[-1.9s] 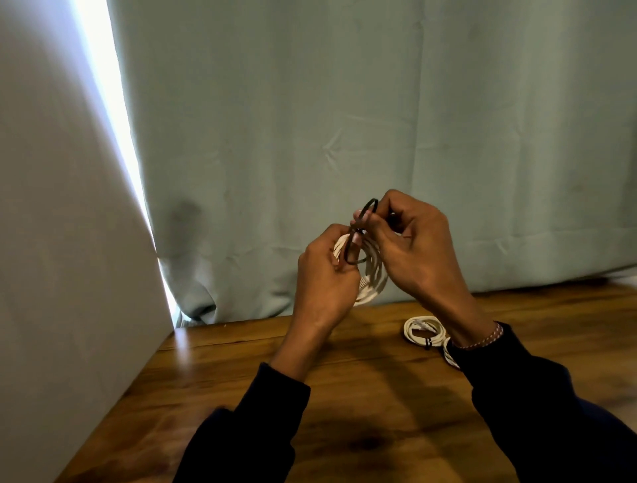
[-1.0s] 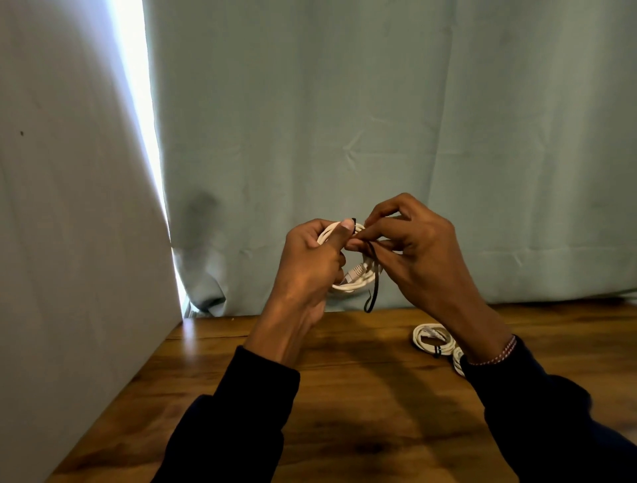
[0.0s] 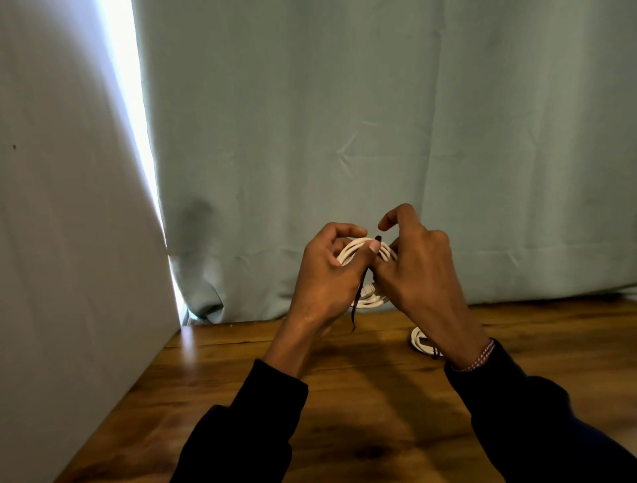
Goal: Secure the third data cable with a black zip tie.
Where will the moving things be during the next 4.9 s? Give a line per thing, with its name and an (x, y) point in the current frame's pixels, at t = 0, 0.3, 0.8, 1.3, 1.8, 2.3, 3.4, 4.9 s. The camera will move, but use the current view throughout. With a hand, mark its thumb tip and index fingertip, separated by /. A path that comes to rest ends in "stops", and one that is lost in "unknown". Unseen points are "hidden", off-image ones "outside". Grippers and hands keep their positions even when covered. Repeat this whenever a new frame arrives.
coiled white data cable: (365, 272) (360, 269) (358, 266) (351, 263) (341, 254) (342, 254) (366, 266) (357, 274)
black zip tie: (364, 272) (355, 295) (382, 214) (364, 230) (346, 230) (345, 223) (376, 239) (356, 232)
left hand: (376, 242)/(366, 231) (371, 239)/(364, 231) (362, 232)/(358, 231) (349, 231)/(344, 230) (336, 228)/(342, 226) (335, 226)/(345, 225) (362, 242)/(371, 229) (356, 247)/(351, 239)
right hand: (368, 249)/(383, 220) (362, 245)/(364, 227) (371, 219)/(388, 197) (358, 230)/(357, 227) (348, 237)/(345, 221) (352, 249)/(339, 226) (362, 246)/(386, 238) (364, 224)/(360, 204)

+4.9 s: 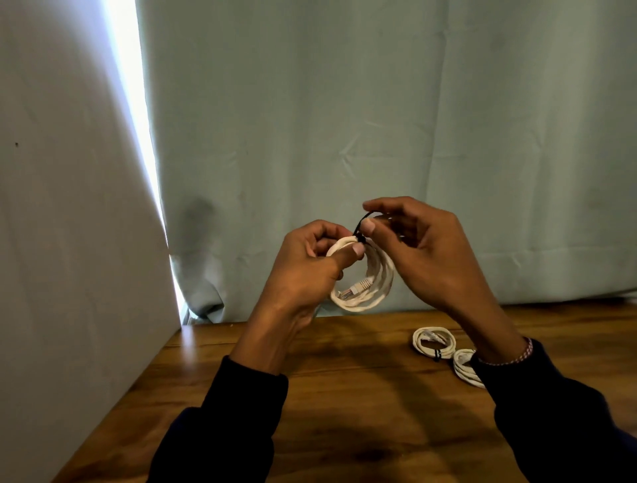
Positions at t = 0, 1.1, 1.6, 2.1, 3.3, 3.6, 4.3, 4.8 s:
coiled white data cable: (360, 274) (374, 281) (357, 263) (347, 265) (358, 271) (355, 268) (366, 282) (370, 271)
black zip tie: (360, 232) (382, 240) (359, 231) (354, 228) (365, 239) (361, 236) (374, 247) (373, 236)
left hand: (360, 247)/(355, 239) (379, 246)/(380, 250) (352, 227)/(350, 226) (347, 230)/(349, 233) (358, 239)/(361, 235) (353, 236)/(358, 234) (363, 253)/(372, 249) (367, 249)/(371, 242)
right hand: (368, 224)/(364, 203) (391, 217)/(388, 218) (374, 223)/(369, 225) (362, 246)/(357, 242) (358, 244)/(362, 232) (370, 241)/(361, 227) (375, 236)/(376, 237) (383, 218)/(388, 208)

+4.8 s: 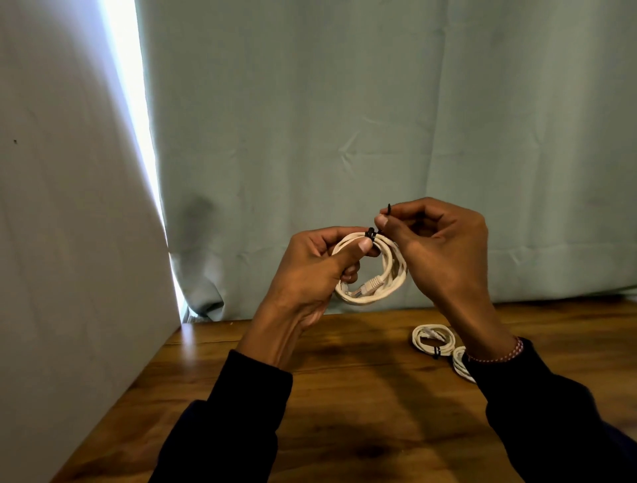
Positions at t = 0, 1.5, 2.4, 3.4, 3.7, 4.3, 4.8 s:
coiled white data cable: (369, 269) (359, 271) (360, 268) (360, 266) (359, 265) (356, 264) (364, 264)
black zip tie: (372, 234) (365, 236) (363, 233) (364, 230) (362, 230) (358, 229) (367, 230)
left hand: (366, 247)/(371, 240) (357, 241)/(367, 248) (359, 237)/(367, 243) (361, 232)/(369, 238) (358, 232)/(366, 239) (354, 230)/(361, 241) (363, 231)/(366, 234)
right hand: (382, 215)/(387, 206) (379, 243)/(378, 235) (379, 250)/(378, 240) (376, 242)/(381, 234) (373, 246)/(380, 237) (376, 241)/(368, 229) (381, 237)/(381, 230)

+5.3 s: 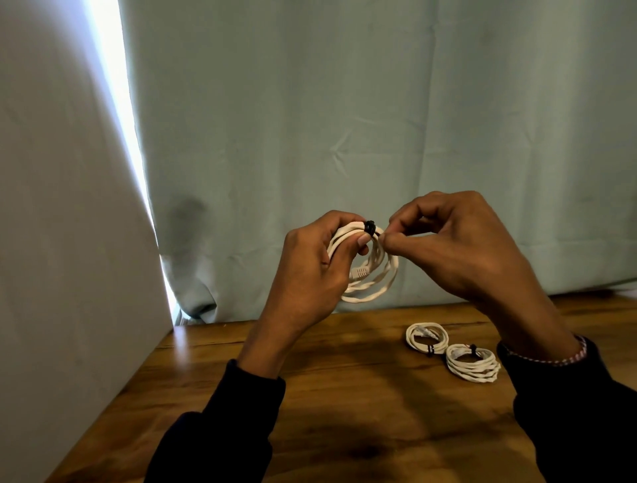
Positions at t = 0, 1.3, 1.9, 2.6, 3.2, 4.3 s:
right hand: (380, 238)/(385, 237) (370, 236)/(370, 237) (366, 236)/(369, 231) (373, 226)/(372, 225) (371, 230)/(370, 232) (375, 229)/(372, 235)

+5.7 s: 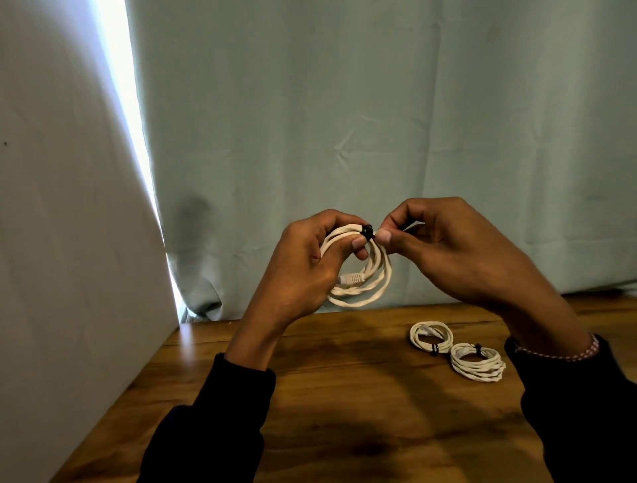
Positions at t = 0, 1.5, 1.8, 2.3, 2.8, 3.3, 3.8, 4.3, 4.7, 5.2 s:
coiled white data cable: (356, 266) (363, 267) (366, 264) (362, 255) (359, 257) (362, 259) (359, 253) (359, 254) (346, 255) (343, 244)
black zip tie: (367, 232) (368, 230) (371, 227) (363, 218) (367, 223) (367, 224) (368, 219) (364, 222) (356, 229) (351, 220)
left hand: (360, 235)/(369, 227) (363, 234)/(369, 227) (363, 229)/(375, 223) (348, 222)/(365, 211) (356, 224)/(358, 217) (357, 226)/(358, 218) (355, 218)/(341, 209) (356, 225)/(353, 219) (345, 219)/(343, 224) (339, 216)/(334, 226)
right hand: (377, 230)/(375, 235) (373, 227)/(375, 229) (377, 226)/(378, 221) (379, 212)/(374, 211) (379, 218)/(374, 223) (372, 220)/(372, 221) (372, 231)/(377, 203) (367, 232)/(376, 211) (350, 247)/(352, 224) (350, 235)/(368, 205)

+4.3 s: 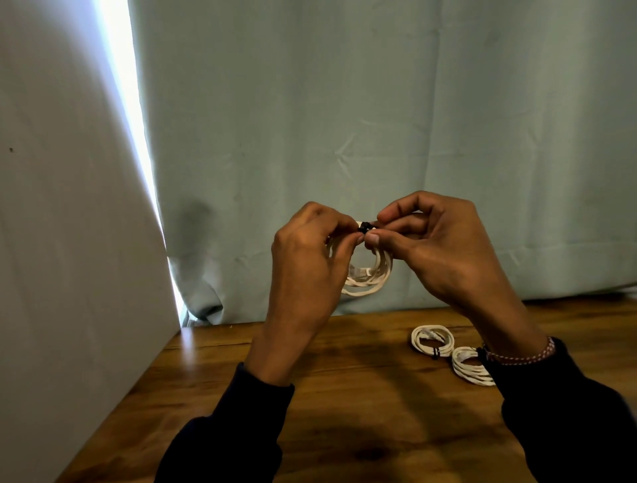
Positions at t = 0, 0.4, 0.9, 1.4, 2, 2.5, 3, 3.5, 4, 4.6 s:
coiled white data cable: (360, 259) (347, 259) (344, 249) (373, 212) (344, 240) (344, 246) (341, 246) (338, 222) (332, 241) (342, 277)
black zip tie: (365, 227) (357, 234) (352, 225) (400, 190) (360, 218) (356, 227) (351, 225) (347, 247) (332, 268) (327, 297)
left hand: (357, 230)/(354, 224) (346, 224)/(344, 229) (341, 221)/(335, 231) (327, 219)/(331, 226) (343, 222)/(353, 227) (338, 225)/(344, 227) (337, 229)/(339, 233) (311, 239)/(321, 242) (316, 231)/(325, 247) (341, 269)/(340, 258)
right hand: (368, 237)/(377, 216) (352, 252)/(353, 229) (351, 240)/(369, 209) (397, 204)/(399, 189) (360, 233)/(358, 220) (355, 237)/(353, 234) (354, 237)/(350, 225) (355, 252)/(349, 232) (340, 251)/(341, 227) (352, 272)/(353, 254)

